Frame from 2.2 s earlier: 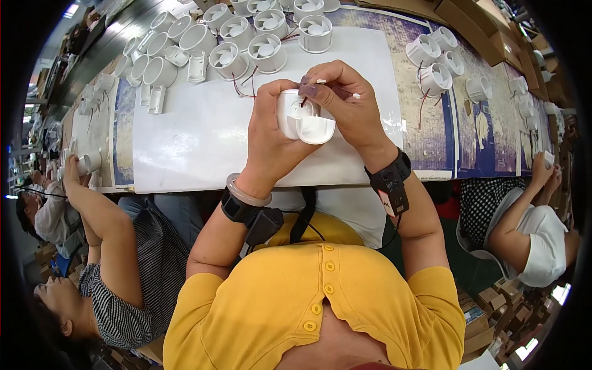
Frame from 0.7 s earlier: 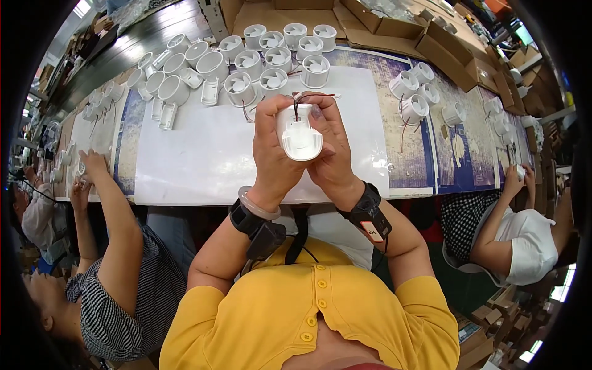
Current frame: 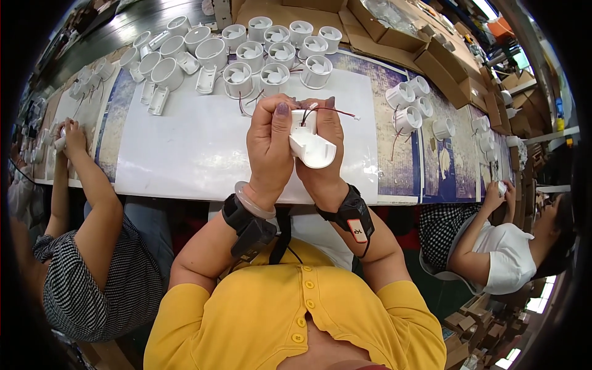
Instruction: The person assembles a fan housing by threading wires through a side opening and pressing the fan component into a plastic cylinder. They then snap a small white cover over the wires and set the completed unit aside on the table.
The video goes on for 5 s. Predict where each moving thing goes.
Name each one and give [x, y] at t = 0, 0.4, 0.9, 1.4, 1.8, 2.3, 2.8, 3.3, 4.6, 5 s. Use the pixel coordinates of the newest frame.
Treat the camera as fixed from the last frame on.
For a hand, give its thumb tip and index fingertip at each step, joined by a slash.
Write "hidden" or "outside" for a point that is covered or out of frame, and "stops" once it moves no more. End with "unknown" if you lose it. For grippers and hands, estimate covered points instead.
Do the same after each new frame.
white fan housing with handle and wired fan: [309, 137] [311, 136] [301, 119] [317, 133] [310, 134] [306, 132] [311, 132] [304, 128] [119, 144] [119, 144]
white fan housing with grille and handle: [166, 74] [166, 74] [166, 74] [166, 74] [166, 74] [166, 74] [166, 74] [166, 74] [172, 105] [254, 122]
left hand: [281, 108]/[293, 107] [283, 114]/[293, 106] [300, 141]/[281, 90] [310, 153]/[297, 103] [301, 156]/[296, 108] [296, 150]/[291, 112] [303, 151]/[294, 112] [306, 154]/[288, 113] [192, 144]/[178, 131] [241, 137]/[222, 120]
right hand: [328, 104]/[305, 110] [332, 103]/[310, 104] [378, 99]/[358, 86] [368, 104]/[329, 105] [355, 102]/[316, 109] [346, 99]/[312, 105] [351, 97]/[314, 107] [362, 98]/[334, 89] [331, 103]/[304, 102] [321, 89]/[299, 92]

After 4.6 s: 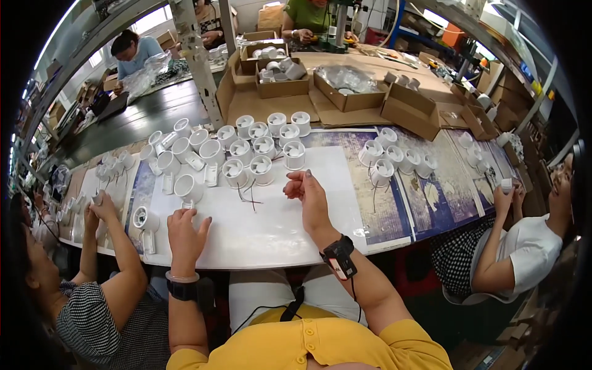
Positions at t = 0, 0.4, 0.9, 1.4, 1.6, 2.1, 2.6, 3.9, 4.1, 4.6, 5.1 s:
white fan housing with grille and handle: [188, 190] [249, 200] [266, 206] [256, 194] [263, 194] [262, 204] [264, 210] [255, 209] [247, 207] [246, 200] [247, 202]
white fan component with wires: [382, 172] [382, 172] [382, 172] [382, 172] [382, 172] [382, 172] [382, 172] [382, 172] [325, 192] [317, 167] [295, 178]
white fan component with wires: [410, 161] [410, 161] [410, 161] [410, 161] [410, 161] [407, 160] [405, 159] [330, 161] stops
left hand: [207, 221]/[195, 211] [243, 212]/[228, 200] [272, 221]/[264, 199] [265, 209]/[255, 191] [266, 209]/[256, 190] [266, 219]/[258, 202] [269, 229]/[259, 207] [265, 224]/[257, 207] [260, 220]/[254, 205] [258, 215]/[245, 194] [261, 216]/[244, 194]
right hand: [309, 172]/[288, 177] [299, 163]/[284, 169] [289, 187]/[272, 180] [291, 209]/[266, 194] [285, 212]/[263, 197] [384, 154]/[393, 140] [404, 147]/[412, 142] [345, 168]/[346, 160] [322, 195]/[328, 176] [308, 169]/[316, 152] [288, 182]/[306, 160]

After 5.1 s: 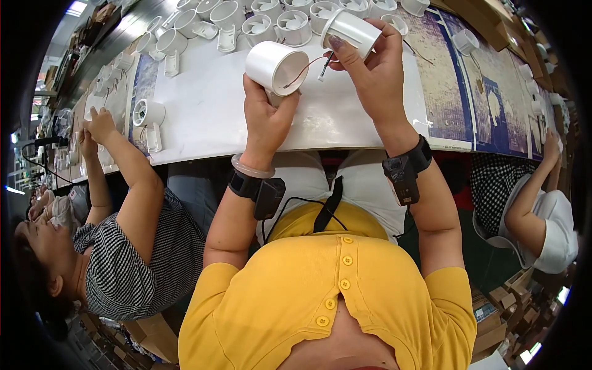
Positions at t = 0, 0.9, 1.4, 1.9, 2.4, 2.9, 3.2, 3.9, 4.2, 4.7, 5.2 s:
white fan housing with grille and handle: [277, 68] [299, 56] [297, 54] [301, 60] [300, 66] [302, 69] [308, 70] [309, 66] [310, 69] [307, 62] [306, 72]
white fan component with wires: [351, 35] [345, 84] [325, 111] [325, 111] [325, 111] [325, 111] [325, 111] [325, 111] [325, 111] [331, 101] [337, 101]
left hand: [295, 90]/[271, 63] [301, 79]/[283, 56] [298, 79]/[282, 55] [296, 86]/[289, 61] [294, 92]/[286, 62] [297, 94]/[290, 65] [299, 96]/[293, 67] [302, 93]/[294, 69] [301, 95]/[295, 71] [297, 87]/[291, 64] [299, 95]/[292, 76]
right hand: [339, 42]/[362, 20] [341, 94]/[360, 54] [326, 84]/[325, 77] [322, 76]/[320, 67] [313, 83]/[311, 75] [313, 87]/[307, 81] [318, 90]/[310, 84] [322, 94]/[313, 85] [322, 98]/[315, 91] [333, 96]/[336, 59] [331, 116]/[337, 72]

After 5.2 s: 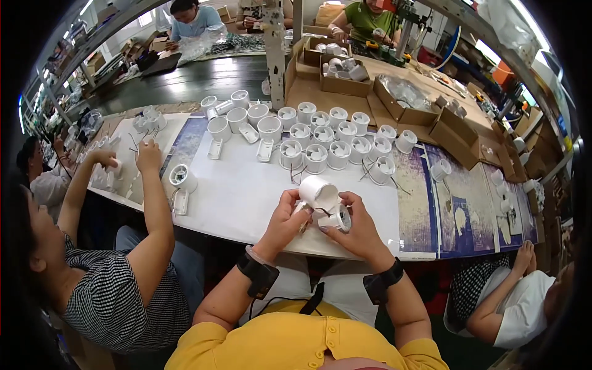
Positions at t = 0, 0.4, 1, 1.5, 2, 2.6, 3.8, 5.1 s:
white fan housing with grille and handle: [318, 192] [326, 189] [325, 189] [323, 189] [324, 188] [323, 192] [332, 203] [342, 215]
white fan component with wires: [336, 218] [342, 207] [339, 213] [341, 210] [343, 212] [344, 215] [358, 201] [348, 204]
left hand: [309, 209]/[306, 193] [319, 205]/[313, 190] [320, 206]/[311, 191] [316, 206]/[310, 190] [315, 207]/[312, 190] [315, 209]/[310, 191] [330, 212]/[321, 196] [330, 227]/[329, 225]
right hand: [329, 229]/[340, 196] [337, 219]/[330, 202] [337, 223]/[343, 192] [340, 223]/[349, 194] [338, 224]/[351, 194] [337, 223]/[349, 195] [353, 214]/[359, 184] [348, 214]/[342, 187]

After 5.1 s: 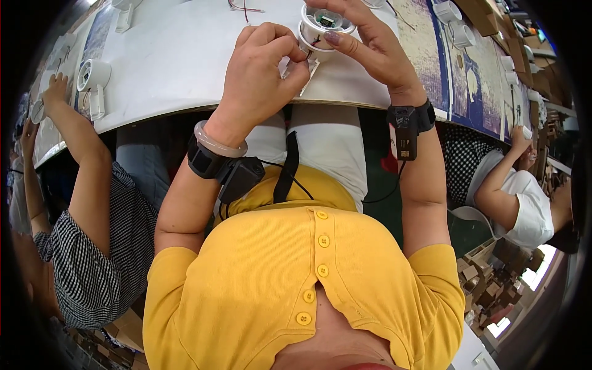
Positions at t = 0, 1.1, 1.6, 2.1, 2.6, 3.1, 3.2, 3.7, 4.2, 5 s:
white fan housing with grille and handle: [316, 44] [311, 52] [304, 54] [303, 53] [293, 35] [296, 38] [298, 41] [300, 51] [305, 61] [300, 57]
white fan component with wires: [327, 20] [317, 22] [308, 19] [299, 15] [290, 13] [297, 13] [298, 15] hidden hidden hidden
left hand: [299, 64]/[297, 61] [289, 9]/[312, 14] [288, 7]/[308, 15] [287, 6]/[308, 15] [289, 9]/outside [279, 1]/outside [282, 8]/[288, 2] [313, 74]/[306, 20] [314, 84]/[314, 32] [307, 74]/[311, 28]
right hand: [328, 40]/outside [321, 21]/[298, 3] [313, 18]/[284, 10] [310, 20]/[284, 10] [316, 36]/[318, 35] [311, 33]/[309, 39] [313, 32]/[309, 40] [320, 26]/[315, 42] [315, 9]/[311, 30] [312, 10]/[327, 38]

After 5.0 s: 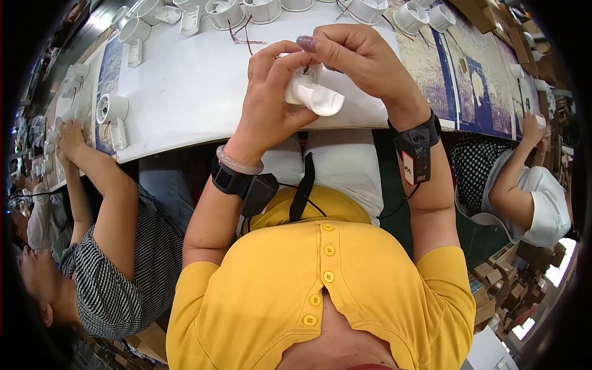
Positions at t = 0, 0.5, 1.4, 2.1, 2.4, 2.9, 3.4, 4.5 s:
white fan housing with grille and handle: [305, 87] [305, 91] [303, 86] [298, 80] [301, 79] [296, 74] [310, 81] [298, 67]
left hand: [313, 101]/[311, 58] [318, 108]/[303, 59] [315, 103]/[299, 50] [316, 101]/[292, 51] [314, 103]/[292, 46] [317, 97]/[280, 39] [331, 97]/[282, 32] [328, 85]/[276, 28]
right hand: [308, 45]/[326, 68] [325, 26]/[330, 53] [309, 60]/[293, 45] [305, 50]/[286, 58] [320, 36]/[311, 68] [319, 34]/[314, 61] [310, 43]/[290, 48] [318, 45]/[296, 37]

